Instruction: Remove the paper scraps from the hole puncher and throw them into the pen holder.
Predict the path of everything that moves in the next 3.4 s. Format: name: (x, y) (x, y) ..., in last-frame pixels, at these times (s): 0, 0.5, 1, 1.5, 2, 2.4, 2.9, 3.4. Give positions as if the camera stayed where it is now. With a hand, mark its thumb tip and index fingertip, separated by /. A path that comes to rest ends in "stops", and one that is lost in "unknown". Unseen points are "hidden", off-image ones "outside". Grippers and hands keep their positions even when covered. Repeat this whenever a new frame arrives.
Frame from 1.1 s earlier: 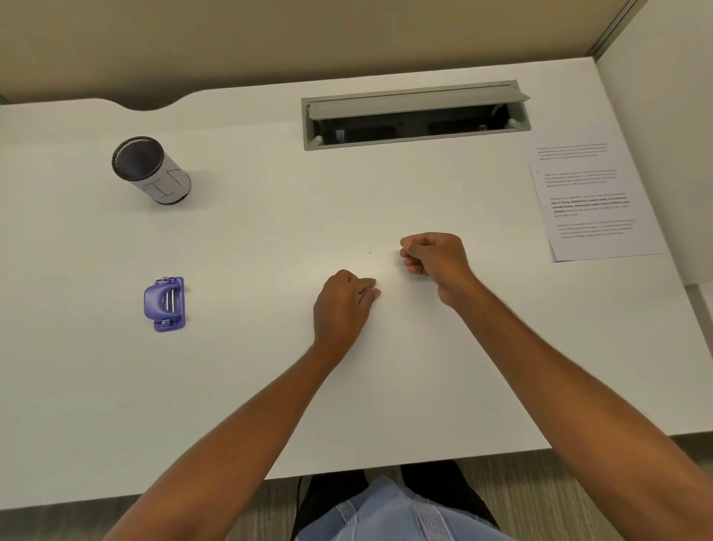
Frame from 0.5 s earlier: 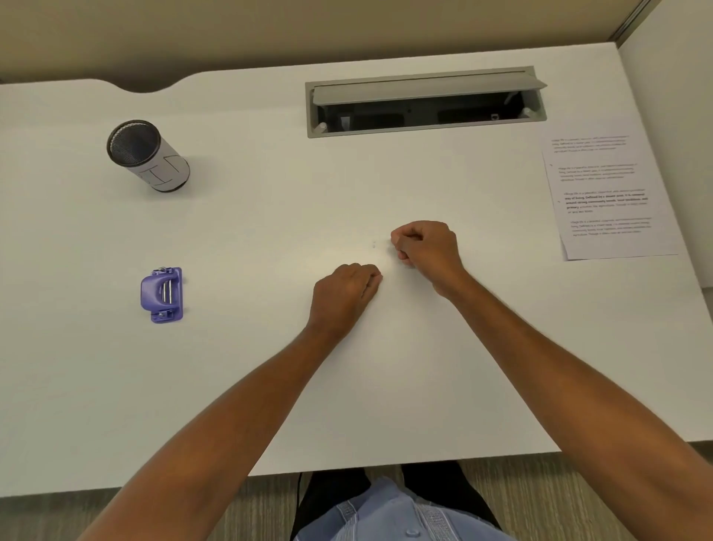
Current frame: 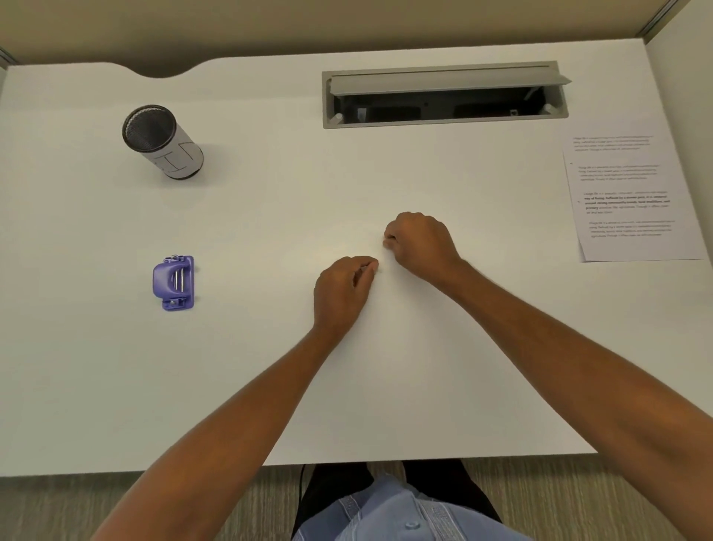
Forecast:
tiny white paper scraps: (387, 240) hidden hidden hidden hidden (415, 220) (380, 211) (250, 181)
tiny white paper scraps: hidden hidden hidden (373, 268) (370, 270) (365, 265) (325, 246) (190, 193)
left hand: (369, 264)/(372, 264) (376, 268)/(378, 266) (374, 264)/(373, 268) (372, 262)/(368, 262) (371, 268)/(370, 268) (370, 263)/(368, 266) (334, 247)/(338, 251) (203, 190)/(211, 195)
right hand: (392, 236)/(395, 240) (402, 234)/(401, 240) (399, 233)/(396, 240) (402, 232)/(400, 237) (398, 235)/(403, 233) (415, 218)/(415, 222) (383, 213)/(384, 213) (255, 182)/(258, 184)

